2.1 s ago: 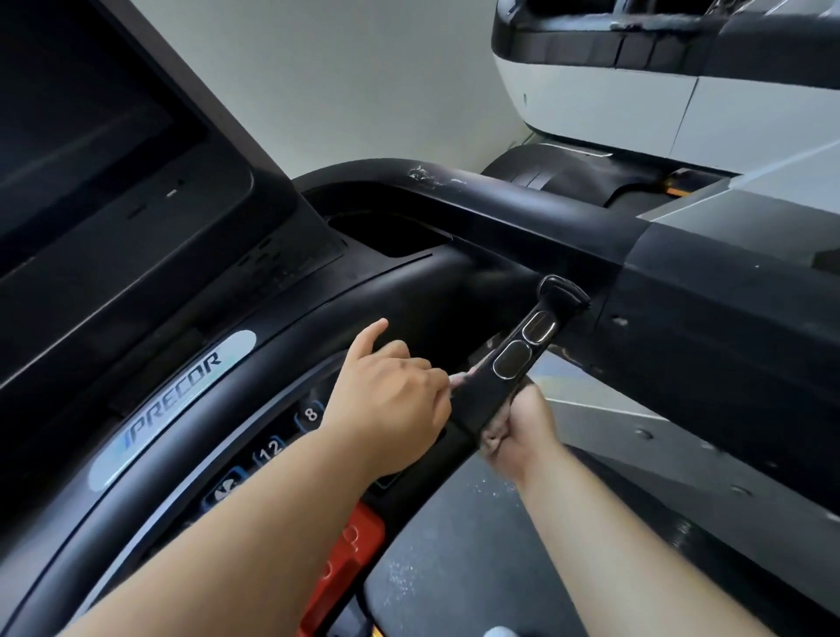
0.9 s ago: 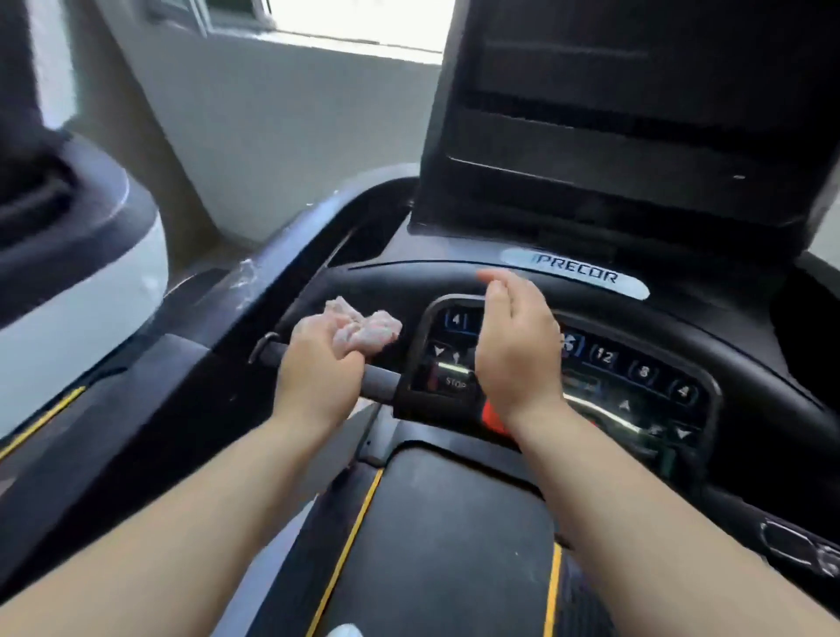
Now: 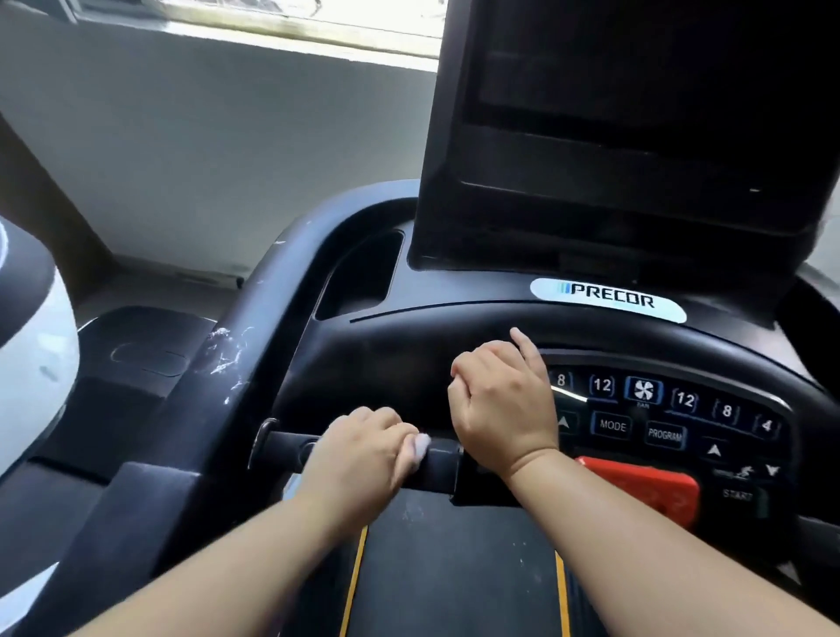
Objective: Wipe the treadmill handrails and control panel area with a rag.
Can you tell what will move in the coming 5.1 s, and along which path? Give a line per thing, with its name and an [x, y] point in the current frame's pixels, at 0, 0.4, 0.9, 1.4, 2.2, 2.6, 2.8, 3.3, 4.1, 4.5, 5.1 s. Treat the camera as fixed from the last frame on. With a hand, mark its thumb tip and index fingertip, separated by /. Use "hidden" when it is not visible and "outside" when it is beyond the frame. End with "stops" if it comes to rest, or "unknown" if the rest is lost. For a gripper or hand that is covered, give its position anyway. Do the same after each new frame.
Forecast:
pink and white rag: [419, 450] [366, 430] [302, 456] [392, 494] [445, 510] [389, 464] [375, 442] [344, 391] [331, 356] [367, 195] [378, 153]
left hand: [403, 442]/[394, 455] [446, 438]/[438, 460] [295, 464]/[318, 466] [379, 484]/[415, 482] [400, 487]/[431, 501] [371, 391]/[369, 420] [438, 416]/[423, 445] [344, 376]/[328, 387] [323, 366]/[332, 331] [361, 153]/[392, 149] [363, 152]/[378, 141]
right hand: [464, 371]/[463, 379] [463, 372]/[463, 383] [456, 382]/[461, 398] [446, 391]/[455, 403] [444, 394]/[455, 406] [446, 394]/[459, 410] [448, 390]/[460, 405] [447, 389]/[456, 402] [436, 239]/[420, 235] [375, 164]/[392, 161] [408, 100]/[406, 107]

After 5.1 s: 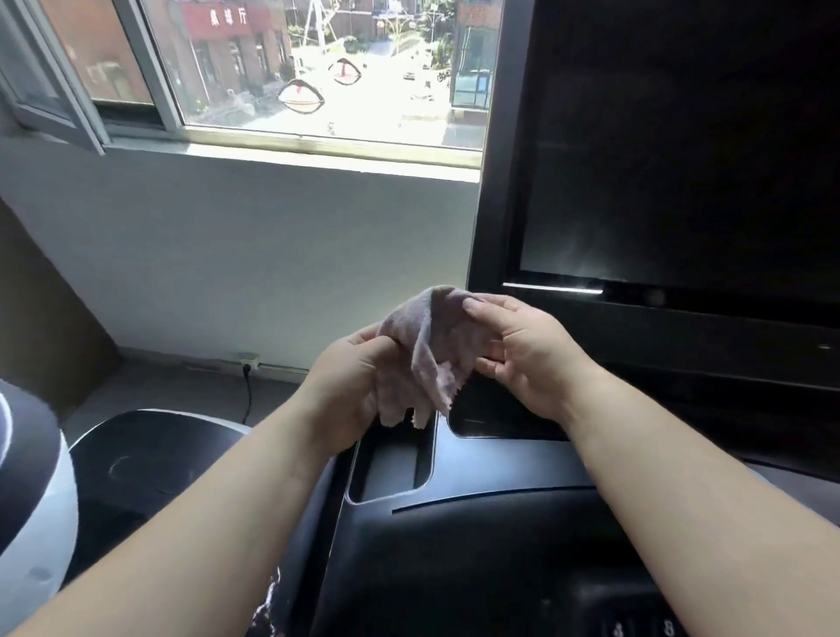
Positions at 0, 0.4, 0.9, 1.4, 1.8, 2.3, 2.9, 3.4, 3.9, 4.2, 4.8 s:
pink and white rag: [428, 352] [422, 398] [463, 442] [461, 414] [433, 363] [417, 457] [377, 493] [407, 477] [375, 482] [507, 447] outside
left hand: [411, 352]/[428, 341] [409, 361]/[413, 353] [492, 496]/[504, 449] [465, 448]/[476, 439] [434, 393]/[450, 381] [396, 487]/[390, 488] [385, 489]/[385, 491] [386, 484]/[390, 501] [407, 481]/[381, 490] [538, 425]/[520, 424] outside
right hand: [459, 301]/[455, 299] [448, 354]/[444, 351] [566, 419]/[560, 404] [559, 443]/[545, 435] [554, 438]/[538, 433] [487, 421]/[482, 426] [490, 421]/[485, 426] [490, 423]/[485, 428] [489, 422]/[485, 428] [577, 383]/[539, 399] outside

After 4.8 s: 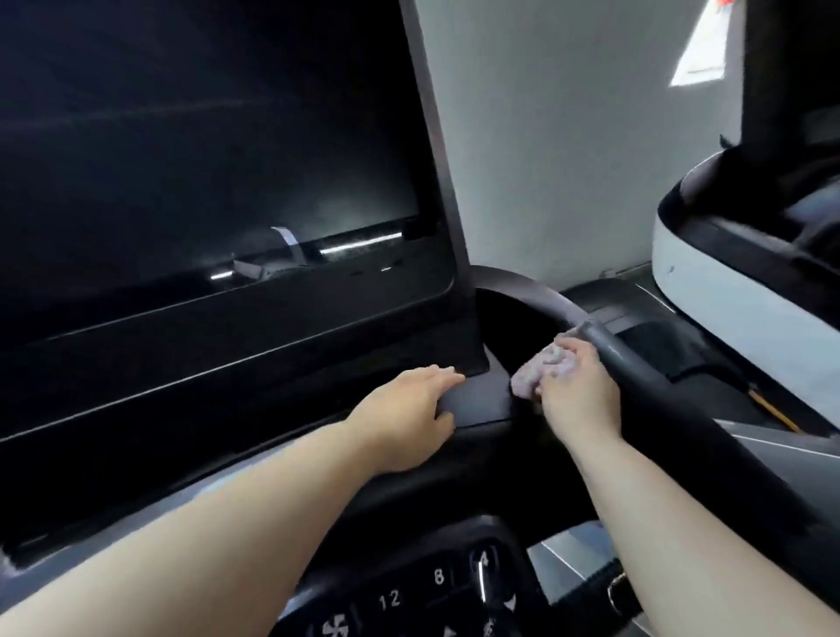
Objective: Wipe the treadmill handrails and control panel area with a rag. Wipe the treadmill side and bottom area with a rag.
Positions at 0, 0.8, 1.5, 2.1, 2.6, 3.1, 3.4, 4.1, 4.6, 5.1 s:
pink and white rag: [542, 369] [502, 383] [491, 355] [540, 395] [544, 334] [527, 311] [564, 233] [474, 289] [501, 299] [477, 300]
left hand: [450, 407]/[466, 365] [486, 392]/[491, 390] [488, 393]/[490, 391] [483, 394]/[488, 389] [532, 353]/[487, 308] [524, 321]/[507, 311] [450, 308]/[453, 294] [426, 315]/[443, 278] stops
right hand: [547, 370]/[550, 344] [502, 367]/[506, 368] [490, 350]/[499, 353] [573, 389]/[568, 385] [535, 289]/[535, 340] [539, 288]/[532, 320] [561, 233]/[563, 233] [450, 298]/[448, 296] [484, 309]/[475, 270] [437, 291]/[437, 282]

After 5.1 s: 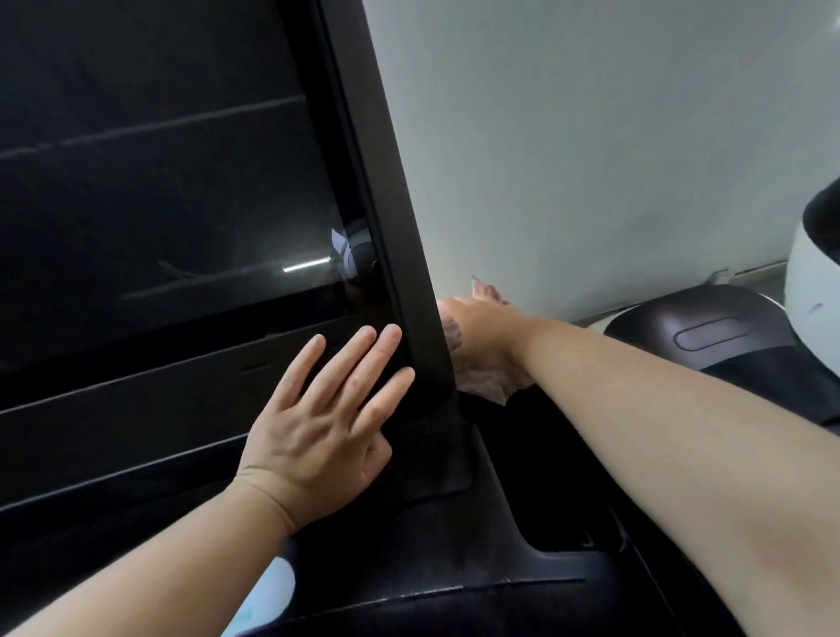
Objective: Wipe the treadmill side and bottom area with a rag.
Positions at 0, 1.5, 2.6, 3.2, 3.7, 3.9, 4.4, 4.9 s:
pink and white rag: [483, 361] [622, 466] [715, 605] [674, 516] [713, 591] outside outside [739, 592]
left hand: [368, 415]/[399, 357] [565, 515]/[599, 473] [719, 548]/[720, 540] [752, 482]/[699, 490] [807, 544]/[745, 543] outside [833, 631]/[814, 604] [712, 533]/[669, 459]
right hand: [427, 348]/[434, 332] [582, 444]/[643, 414] outside outside outside outside outside outside

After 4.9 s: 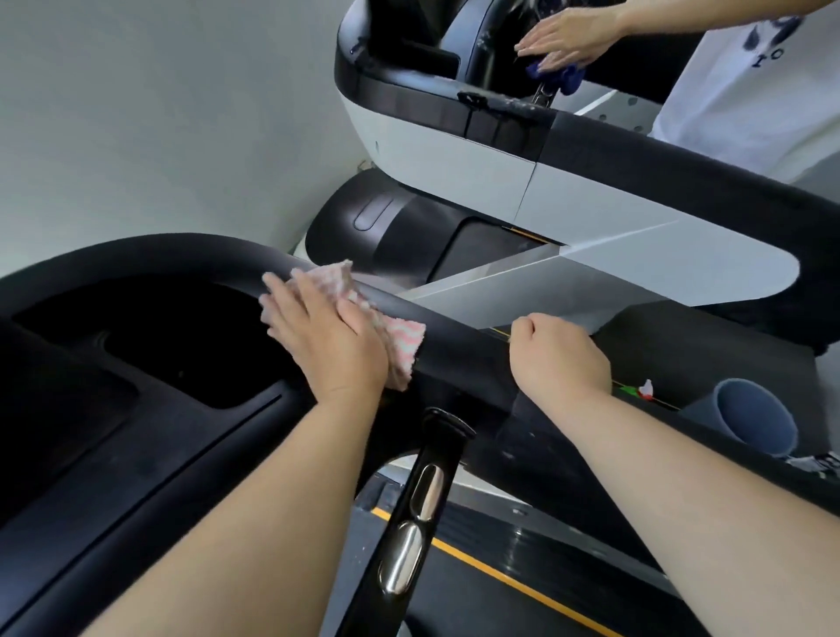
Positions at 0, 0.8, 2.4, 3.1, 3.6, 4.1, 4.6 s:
pink and white rag: [371, 328] [556, 412] [345, 283] [358, 298] [368, 282] [393, 285] [90, 353]
left hand: [334, 304]/[293, 278] [534, 387]/[475, 349] [335, 255]/[334, 267] [317, 275]/[326, 259] [329, 305]/[314, 268] [328, 349]/[319, 303] [88, 382]/[147, 364]
right hand: [534, 312]/[530, 345] [625, 342]/[596, 359] [481, 288]/[465, 299] [380, 274]/[391, 301] [367, 274]/[379, 287] [390, 281]/[399, 292] [40, 304]/[91, 389]

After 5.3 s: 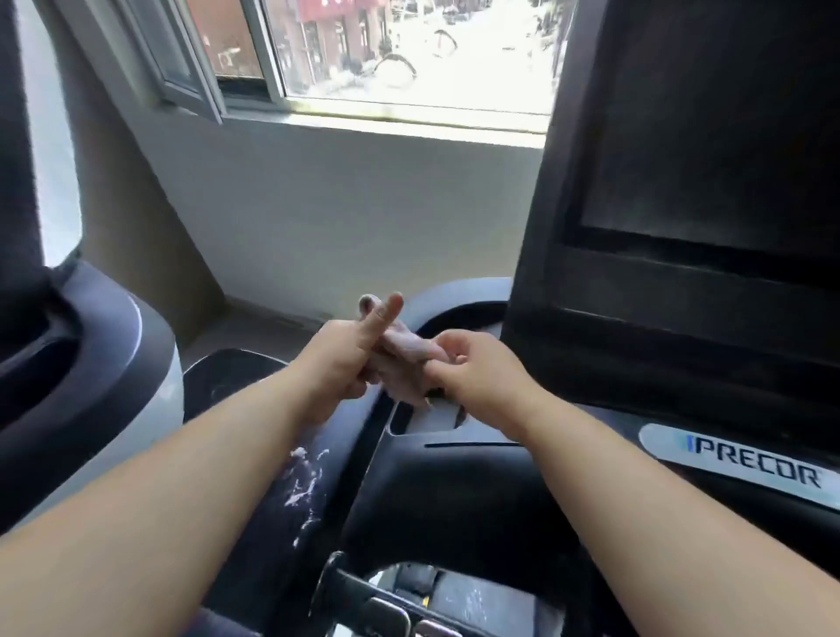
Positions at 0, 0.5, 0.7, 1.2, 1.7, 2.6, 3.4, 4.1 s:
pink and white rag: [404, 355] [375, 357] [386, 343] [472, 297] [447, 322] [496, 290] [440, 281] [417, 292]
left hand: [410, 293]/[399, 351] [357, 361]/[335, 334] [399, 356]/[408, 337] [487, 286]/[488, 272] [450, 314]/[467, 289] [521, 314]/[537, 276] [460, 273]/[448, 286] [419, 283]/[417, 302]
right hand: [418, 371]/[413, 358] [442, 325]/[424, 327] [481, 304]/[469, 295] [513, 248]/[529, 190] [531, 241]/[542, 190] [526, 247]/[528, 198] [525, 250]/[517, 215] [459, 333]/[438, 303]

